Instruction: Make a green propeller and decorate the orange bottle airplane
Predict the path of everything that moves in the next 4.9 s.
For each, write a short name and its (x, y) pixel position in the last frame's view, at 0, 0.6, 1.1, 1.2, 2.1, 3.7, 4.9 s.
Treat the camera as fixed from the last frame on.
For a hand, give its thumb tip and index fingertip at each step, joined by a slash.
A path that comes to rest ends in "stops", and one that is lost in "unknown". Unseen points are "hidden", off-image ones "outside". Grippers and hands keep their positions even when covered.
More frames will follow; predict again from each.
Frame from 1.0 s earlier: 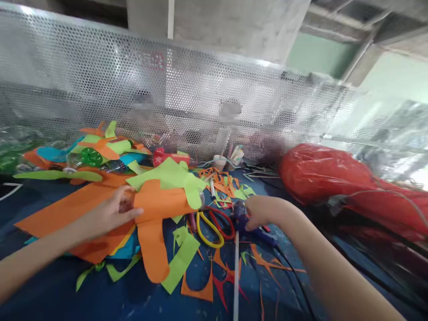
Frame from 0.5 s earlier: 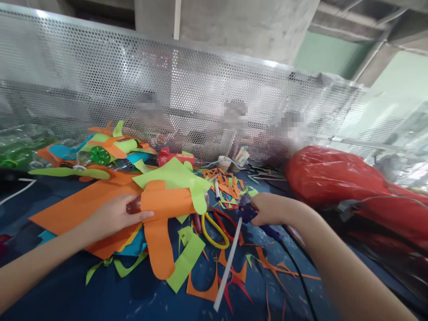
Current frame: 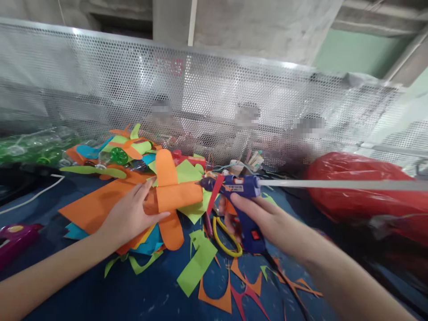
blue glue gun: (242, 194) (207, 218) (211, 212) (211, 212) (208, 217) hidden (253, 223)
left hand: (165, 208)/(152, 180) (167, 215)/(160, 190) (167, 214)/(160, 190) (167, 214)/(160, 190) (167, 215)/(161, 191) (169, 216)/(160, 191) (163, 207)/(152, 185)
right hand: (228, 196)/(224, 215) (194, 222)/(197, 241) (197, 214)/(201, 231) (196, 215)/(200, 233) (193, 220)/(197, 240) unknown

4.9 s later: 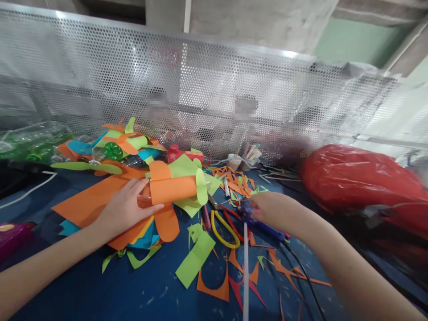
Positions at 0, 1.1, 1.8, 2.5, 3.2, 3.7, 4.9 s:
orange bottle airplane: (170, 190) (175, 200) (173, 200) (173, 201) (171, 200) (170, 194) (164, 187)
green paper strip: (195, 259) (181, 191) (175, 193) (175, 194) (172, 194) (169, 186) (159, 174)
left hand: (160, 202)/(149, 180) (163, 205)/(160, 186) (162, 204)/(157, 186) (158, 195)/(158, 189) (159, 195)/(159, 190) (161, 194)/(158, 185) (147, 176)/(145, 186)
right hand: (251, 215)/(252, 216) (199, 183)/(195, 183) (194, 185)/(186, 186) (193, 187)/(185, 186) (185, 191)/(187, 188) (183, 196)/(175, 189) (223, 223)/(229, 220)

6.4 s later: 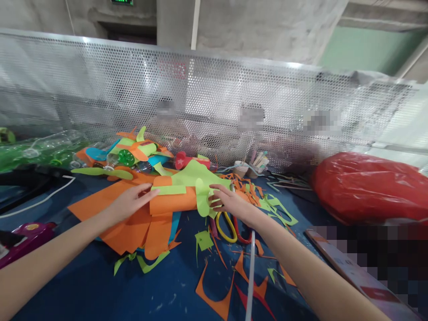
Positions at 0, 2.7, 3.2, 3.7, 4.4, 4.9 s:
orange bottle airplane: (172, 202) (177, 200) (177, 198) (187, 210) stops
blue glue gun: hidden hidden (259, 211) (246, 213) (217, 238) (214, 241)
green paper strip: (169, 190) (172, 188) (172, 188) (184, 201) (187, 204) (187, 204)
left hand: (159, 190)/(155, 197) (166, 202)/(166, 186) (168, 203)/(167, 185) (178, 223)/(180, 194) (180, 228)/(184, 198) (181, 230)/(183, 200)

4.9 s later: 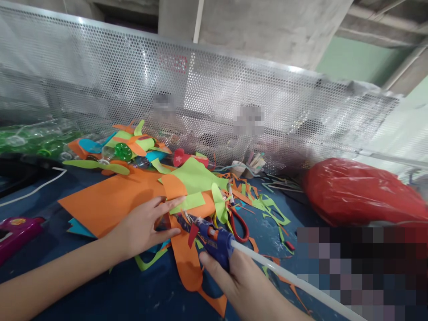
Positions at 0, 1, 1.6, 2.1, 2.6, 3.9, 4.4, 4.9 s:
orange bottle airplane: (187, 210) (188, 209) (186, 210) (187, 208) (188, 209) (191, 224) (191, 213) (201, 206)
blue glue gun: (217, 241) (218, 239) (235, 226) (243, 219) hidden (264, 230) stops
green paper strip: (187, 202) (188, 203) (186, 202) (186, 201) (186, 201) (191, 219) (189, 206) (197, 195)
left hand: (180, 228)/(183, 198) (180, 227)/(184, 196) (180, 226)/(182, 196) (178, 224)/(181, 195) (172, 224)/(178, 206) (173, 238)/(181, 218) (175, 228)/(175, 203) (183, 213)/(183, 192)
right hand: (200, 252)/(200, 236) (205, 247)/(202, 241) (226, 229)/(220, 228) (233, 223)/(234, 237) unknown

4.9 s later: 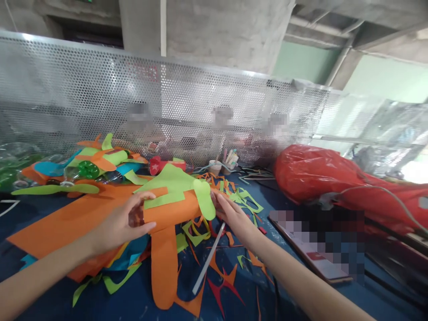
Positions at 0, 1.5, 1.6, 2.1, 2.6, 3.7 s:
orange bottle airplane: (170, 210) (209, 181) (215, 183) stops
green paper strip: (165, 200) (206, 173) (212, 175) (215, 176) stops
large green paper sheet: (171, 179) (171, 179) (171, 179) (175, 189) (164, 181) (156, 235)
left hand: (153, 221)/(153, 200) (201, 184)/(200, 174) (205, 184)/(205, 179) (165, 177)/(163, 172) (154, 165)/(154, 161) (121, 292)/(138, 259)
right hand: (215, 193)/(205, 192) (251, 181)/(249, 182) (245, 183)/(244, 184) (227, 193)/(227, 194) (219, 202)/(218, 200) (169, 316)/(156, 297)

